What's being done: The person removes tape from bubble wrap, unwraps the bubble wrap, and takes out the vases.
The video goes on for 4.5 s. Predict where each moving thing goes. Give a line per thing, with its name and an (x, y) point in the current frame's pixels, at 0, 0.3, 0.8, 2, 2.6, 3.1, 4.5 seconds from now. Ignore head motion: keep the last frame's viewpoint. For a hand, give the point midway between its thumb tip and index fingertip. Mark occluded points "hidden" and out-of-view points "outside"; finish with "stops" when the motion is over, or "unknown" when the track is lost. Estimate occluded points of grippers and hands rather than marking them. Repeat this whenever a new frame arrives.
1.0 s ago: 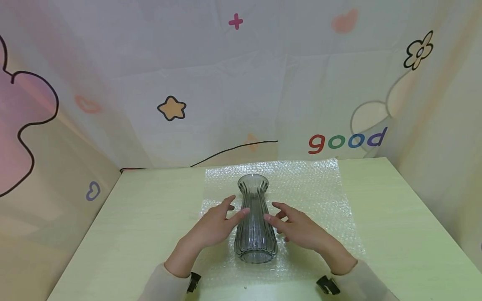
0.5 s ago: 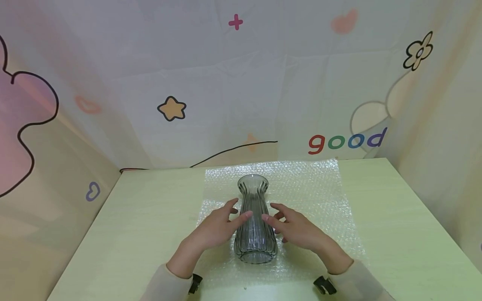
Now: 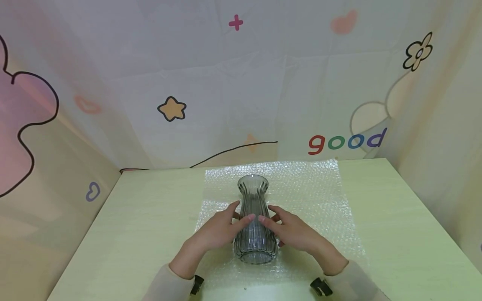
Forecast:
gray ribbed glass vase: (255, 220) (255, 220) (254, 220) (254, 220) (255, 218) (254, 215) (255, 207)

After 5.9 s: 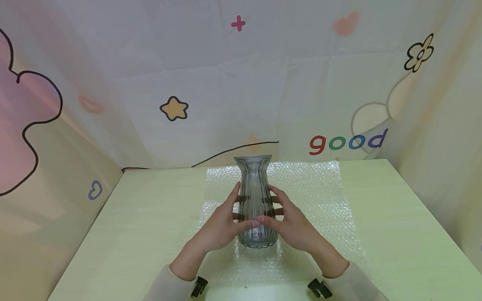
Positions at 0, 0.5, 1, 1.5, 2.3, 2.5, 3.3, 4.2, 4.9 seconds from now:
gray ribbed glass vase: (255, 203) (256, 202) (256, 202) (256, 202) (255, 201) (254, 200) (249, 197) (239, 191) (228, 186)
left hand: (251, 196) (252, 195) (251, 195) (251, 197) (251, 198) (251, 197) (247, 195) (237, 190) (230, 184)
right hand: (263, 197) (263, 197) (263, 196) (262, 198) (263, 199) (263, 199) (259, 195) (248, 189) (238, 184)

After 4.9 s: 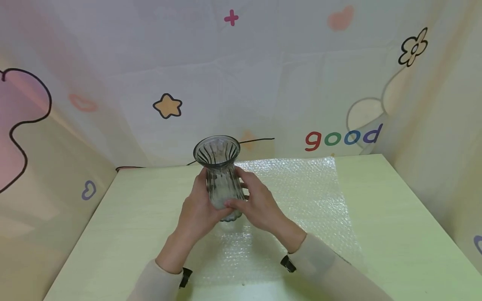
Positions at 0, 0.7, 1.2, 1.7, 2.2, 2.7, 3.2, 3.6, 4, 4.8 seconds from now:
gray ribbed glass vase: (224, 184) (209, 182) (200, 181) (193, 180) (186, 179) (181, 175) (177, 173) (176, 173) (172, 174) (169, 175)
left hand: (225, 182) (211, 180) (203, 179) (197, 179) (190, 177) (184, 175) (182, 172) (181, 172) (178, 173) (176, 174)
right hand: (233, 182) (219, 178) (211, 176) (204, 175) (198, 174) (193, 171) (190, 169) (189, 169) (186, 169) (183, 171)

